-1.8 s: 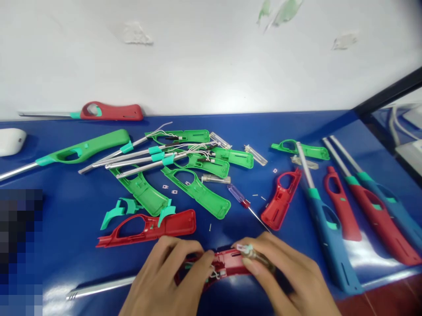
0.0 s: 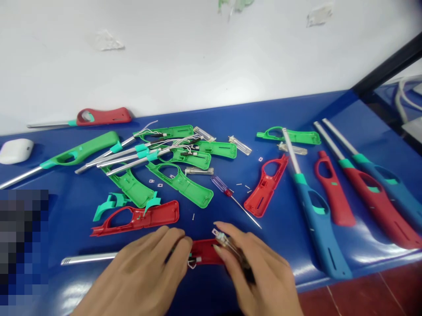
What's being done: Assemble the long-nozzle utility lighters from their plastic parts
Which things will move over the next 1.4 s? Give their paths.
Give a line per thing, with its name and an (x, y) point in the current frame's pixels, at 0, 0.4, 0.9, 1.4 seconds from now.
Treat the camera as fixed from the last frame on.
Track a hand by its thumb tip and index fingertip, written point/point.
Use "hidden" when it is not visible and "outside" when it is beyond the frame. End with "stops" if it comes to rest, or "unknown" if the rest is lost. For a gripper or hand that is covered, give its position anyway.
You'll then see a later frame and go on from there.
red lighter body with metal nozzle: (196, 252) (185, 257) (188, 257) (189, 258)
clear fuel canister: (231, 248) (211, 251) (209, 250) (206, 252)
left hand: (171, 262)/(193, 249) (174, 246)/(188, 241) (172, 251)/(190, 246) (171, 255)/(188, 247)
right hand: (223, 249)/(219, 229) (203, 250)/(199, 251) (202, 248)/(196, 244) (201, 252)/(195, 246)

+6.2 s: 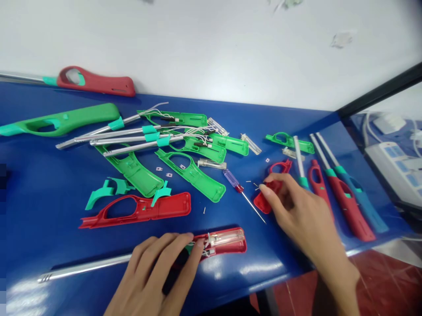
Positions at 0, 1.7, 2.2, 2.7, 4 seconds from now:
red lighter body with metal nozzle: (191, 248) (166, 254) stops
red lighter casing half: (271, 188) (221, 274) (229, 268) (280, 193) (268, 186)
red lighter casing half with teal switch: (140, 211) (140, 211) (140, 211) (140, 211) (213, 270)
right hand: (262, 188)/(267, 183) (228, 295)/(220, 258) (245, 250)/(249, 289) (296, 199)/(288, 195) (240, 279)/(227, 262)

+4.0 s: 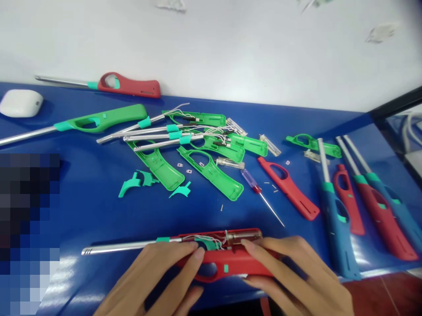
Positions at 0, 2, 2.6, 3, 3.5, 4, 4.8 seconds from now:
red lighter body with metal nozzle: (186, 240) (187, 240) (185, 241) (186, 242) (184, 239) (196, 240) (195, 240)
red lighter casing half with teal switch: (231, 265) (226, 244) (225, 244) (225, 243) (269, 236) (257, 239) (244, 237)
right hand: (257, 278)/(246, 258) (248, 251)/(236, 225) (246, 251)/(237, 226) (247, 250)/(236, 226) (284, 252)/(271, 225) (263, 250)/(253, 227) (258, 245)/(258, 226)

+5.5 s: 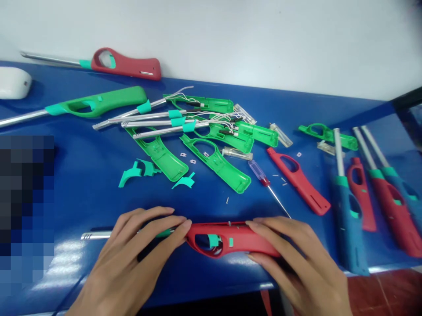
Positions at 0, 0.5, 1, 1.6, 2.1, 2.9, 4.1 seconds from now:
red lighter casing half with teal switch: (234, 241) (231, 239) (233, 239) (231, 234) (229, 232) (235, 230) (216, 237)
left hand: (154, 242)/(191, 229) (151, 244)/(186, 227) (152, 243)/(190, 227) (159, 233)/(188, 222) (163, 232)/(185, 224) (164, 234)/(173, 211) unknown
right hand: (257, 251)/(253, 225) (249, 250)/(244, 224) (256, 252)/(252, 227) (249, 244)/(244, 223) (246, 245)/(243, 225) (251, 240)/(249, 221) (276, 200)/(277, 194)

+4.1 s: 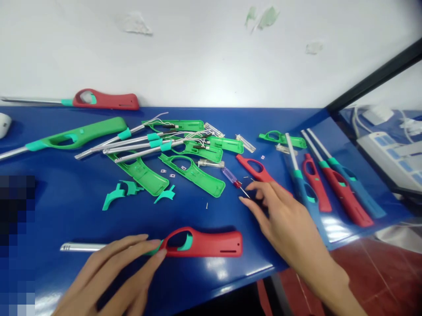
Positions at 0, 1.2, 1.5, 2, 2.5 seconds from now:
red lighter body with metal nozzle: hidden (212, 249) (180, 242) (177, 243) (175, 244)
red lighter casing half with teal switch: (201, 243) (201, 243) (192, 242) (197, 247) (196, 247)
purple-handled screwdriver: (239, 186) (290, 212) (312, 222) (307, 219) (305, 220)

